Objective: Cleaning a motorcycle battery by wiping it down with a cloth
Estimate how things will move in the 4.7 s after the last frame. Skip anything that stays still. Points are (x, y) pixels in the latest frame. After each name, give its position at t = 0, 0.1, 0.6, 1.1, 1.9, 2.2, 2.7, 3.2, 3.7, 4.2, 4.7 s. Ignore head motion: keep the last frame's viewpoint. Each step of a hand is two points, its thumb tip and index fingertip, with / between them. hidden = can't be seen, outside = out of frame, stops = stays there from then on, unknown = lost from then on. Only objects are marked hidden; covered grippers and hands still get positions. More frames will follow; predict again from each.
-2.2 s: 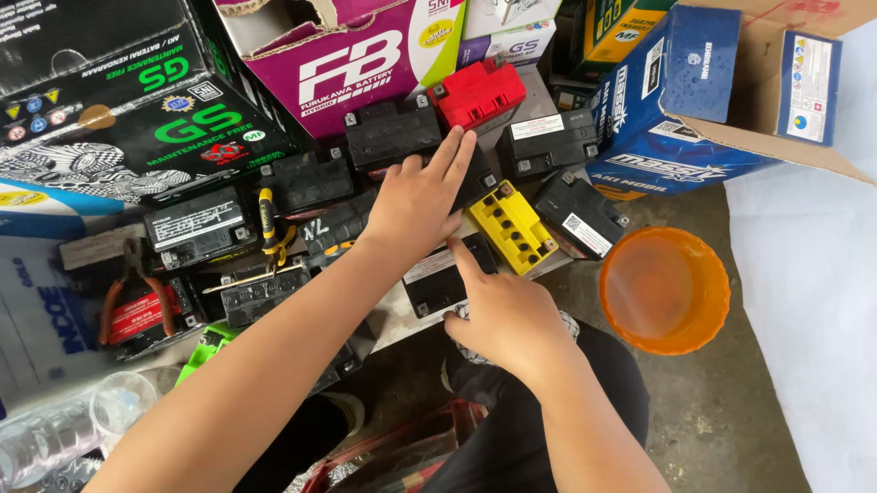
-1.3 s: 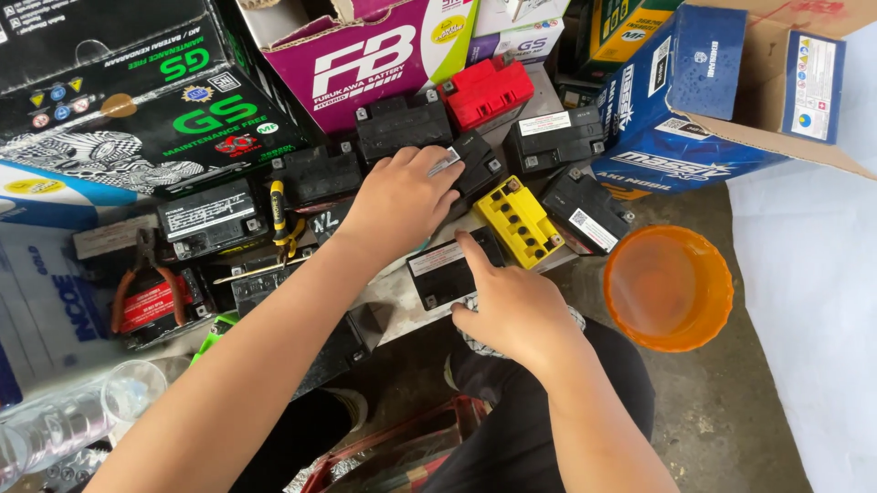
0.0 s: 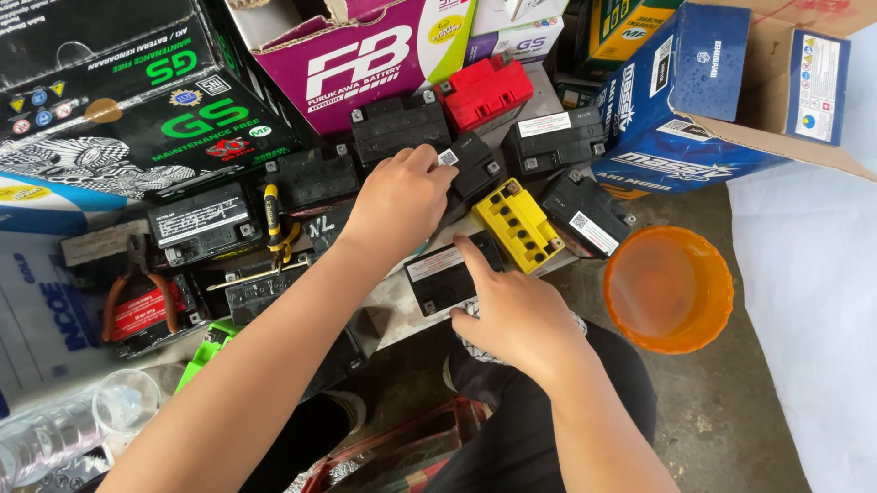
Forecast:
grey checked cloth: (482, 349) (482, 349) (486, 349) (485, 348) (486, 348) (485, 347) (480, 338) (420, 325) (401, 389) stops
screwdriver with orange and black handle: (277, 270) (277, 270) (277, 270) (277, 270) (277, 270) (277, 270) (277, 270) (277, 270) (286, 314) (295, 302) (272, 293)
left hand: (438, 184)/(444, 182) (440, 183)/(444, 179) (451, 169)/(471, 160) (447, 172)/(469, 150) (391, 273)/(404, 255) (377, 277)/(388, 272) (328, 271)/(337, 257) (257, 345)/(258, 324) (305, 318)/(292, 335) (311, 327)/(300, 341) (249, 309)/(258, 314)
right hand: (456, 313)/(464, 246) (458, 313)/(465, 246) (456, 314)/(465, 246) (458, 313)/(464, 244) (462, 319)/(465, 245) (464, 316)/(465, 246) (458, 316)/(463, 247) (393, 334)/(399, 290) (354, 387)/(378, 309) (350, 383)/(372, 307) (348, 379)/(371, 307)

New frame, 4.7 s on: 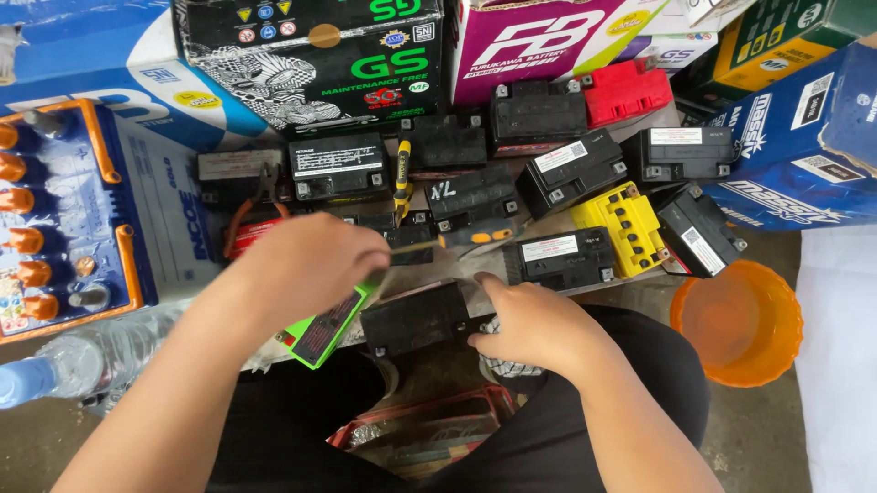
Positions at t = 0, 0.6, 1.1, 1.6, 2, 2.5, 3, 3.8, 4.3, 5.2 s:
black motorcycle battery with white and red label: (560, 260) (560, 260) (560, 260) (560, 261) (564, 262) (571, 267) (579, 264) (602, 258) (602, 258) (566, 271)
grey checked cloth: (510, 359) (508, 354) (548, 346) (598, 330) (601, 323) (605, 324) (610, 321) (653, 279) (708, 239) (579, 257)
screwdriver with orange and black handle: (441, 242) (315, 161) (306, 159) stops
thin pale green toothbrush: (493, 245) (493, 245) (493, 245) (513, 230) (508, 234) (509, 234) (517, 225) hidden hidden hidden
left hand: (383, 256)/(381, 263) (277, 203)/(283, 195) (395, 253)/(392, 230) (479, 261)/(483, 258) (472, 258)/(474, 264) (444, 261)/(437, 273) (459, 265)/(457, 276) (552, 194)/(595, 162) (543, 181)/(597, 156) (541, 265)/(538, 208)
right hand: (471, 340)/(485, 279) (478, 341)/(483, 276) (526, 328)/(537, 245) (567, 297)/(594, 227) (581, 292)/(594, 232) (587, 293)/(595, 233) (588, 289)/(598, 229) (646, 241)/(650, 208) (738, 198)/(730, 181) (566, 269)/(576, 235)

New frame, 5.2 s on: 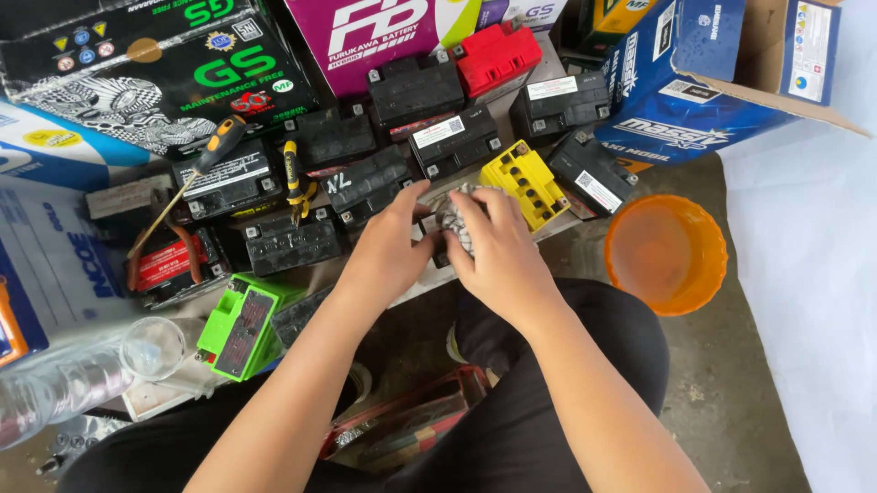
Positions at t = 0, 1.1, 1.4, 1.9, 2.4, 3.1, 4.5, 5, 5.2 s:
black motorcycle battery with white and red label: (441, 236) (454, 237) (433, 243) (427, 249) (441, 242) (477, 233) (293, 343) (287, 342) (266, 392)
grey checked cloth: (460, 220) (494, 193) (451, 210) (445, 211) (471, 211) (563, 194) (505, 209) (356, 298) (346, 296)
left hand: (434, 236)/(424, 183) (430, 240)/(406, 180) (429, 242)/(403, 180) (428, 238)/(404, 188) (428, 240)/(424, 201) (477, 244)/(465, 189) (342, 351)/(285, 266) (334, 367)/(292, 266) (337, 370)/(280, 268)
right hand: (451, 234)/(453, 200) (492, 195)/(492, 171) (451, 214)/(444, 196) (440, 227)/(436, 204) (469, 208)/(468, 185) (566, 164)/(577, 142) (587, 161)/(517, 143) (374, 268)/(360, 232) (361, 274)/(348, 237)

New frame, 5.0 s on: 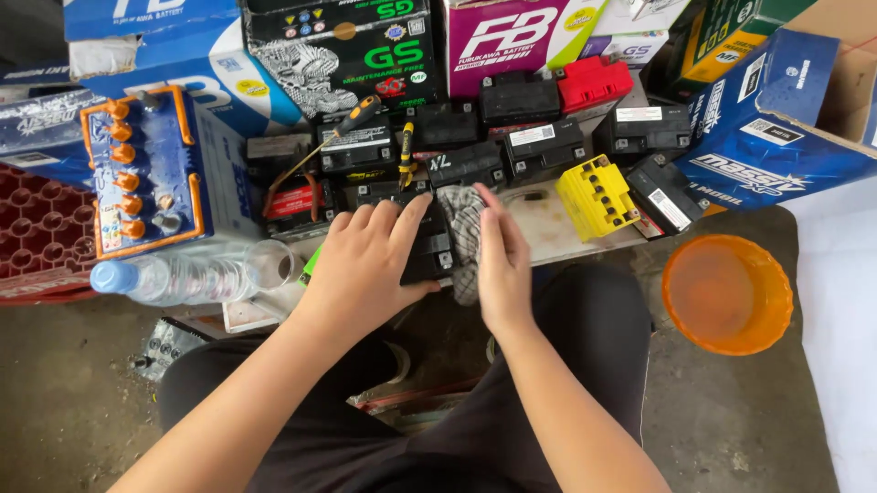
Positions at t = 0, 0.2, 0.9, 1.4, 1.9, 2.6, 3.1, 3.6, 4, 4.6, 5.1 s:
black motorcycle battery with white and red label: (422, 241) (426, 247) (429, 247) (426, 242) (414, 249) (387, 252) (384, 253) (389, 248) (393, 242) (392, 247) (372, 257)
grey checked cloth: (463, 236) (453, 235) (468, 270) (466, 280) (465, 280) (422, 223) (412, 219) (385, 289) (381, 284) (394, 289) (391, 222)
left hand: (427, 296)/(423, 197) (448, 279)/(424, 189) (428, 244)/(421, 182) (429, 244)/(426, 204) (425, 244)/(394, 162) (350, 250)/(348, 202) (346, 247)/(360, 216) stops
right hand: (486, 211)/(477, 185) (474, 215)/(464, 189) (458, 230)/(474, 213) (467, 249)/(460, 236) (457, 250)/(454, 237) (418, 227)/(418, 207) (413, 222)/(410, 205) (382, 316)/(370, 287) (381, 309)/(368, 285) (405, 314)/(379, 291) (398, 235)/(395, 211)

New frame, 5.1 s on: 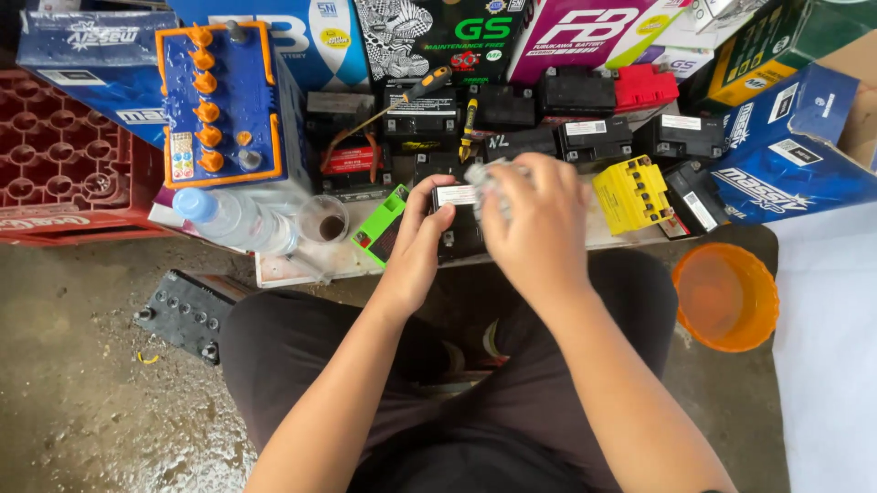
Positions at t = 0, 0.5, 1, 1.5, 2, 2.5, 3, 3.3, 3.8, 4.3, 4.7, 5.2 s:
black motorcycle battery with white and red label: (463, 216) (485, 214) (482, 222) (483, 220) (448, 216) (451, 218) (474, 222) (479, 219) (479, 220) (467, 221) (481, 220) (471, 223)
grey checked cloth: (488, 185) (550, 210) (546, 226) (574, 203) (486, 194) (486, 196) (542, 200) (575, 208) (566, 211) (510, 194) (582, 172) (518, 194)
right hand: (493, 198)/(494, 175) (561, 187)/(558, 168) (559, 199)/(565, 171) (596, 174)/(604, 148) (459, 191)/(473, 174) (468, 189)/(479, 175) (539, 177)/(543, 165) (587, 173)/(599, 165) (567, 177)/(577, 167) (501, 192)/(495, 170) (587, 160)/(588, 137) (513, 186)/(507, 164)

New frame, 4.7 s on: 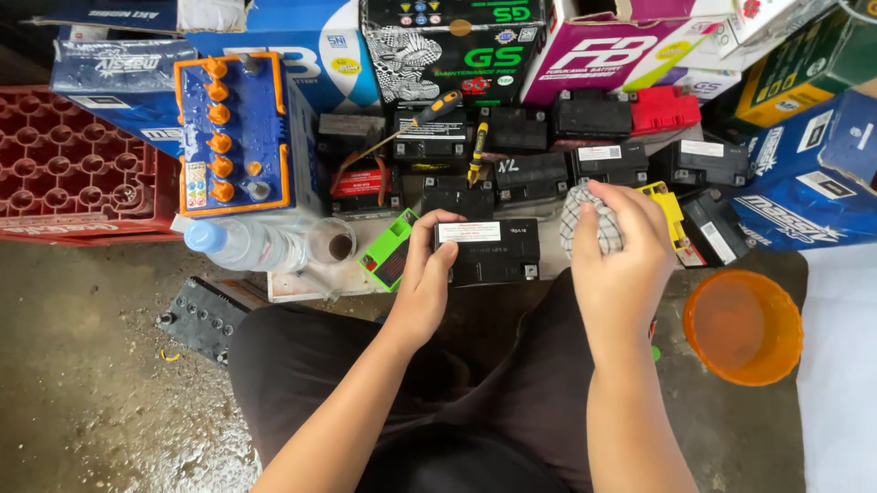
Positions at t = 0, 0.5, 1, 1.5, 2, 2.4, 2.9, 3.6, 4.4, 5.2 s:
black motorcycle battery with white and red label: (486, 251) (476, 254) (485, 251) (485, 250) (489, 249) (488, 249) (488, 248) (481, 248) (481, 248) (466, 250)
grey checked cloth: (586, 222) (520, 241) (545, 248) (542, 251) (539, 258) (543, 246) (546, 249) (600, 287) (377, 262) (416, 248)
left hand: (448, 247)/(454, 222) (448, 246)/(456, 222) (447, 245)/(455, 222) (448, 245)/(454, 221) (448, 245)/(454, 221) (448, 246)/(454, 222) (449, 244)/(456, 221) (452, 251)/(427, 192) (360, 268)/(362, 238) (419, 251)/(412, 223)
right hand: (592, 209)/(593, 188) (515, 232)/(509, 211) (541, 219)/(542, 203) (536, 223)/(535, 208) (531, 226)/(535, 214) (541, 216)/(542, 201) (538, 220)/(538, 204) (636, 263)/(638, 246) (453, 246)/(452, 197) (454, 218)/(459, 228)

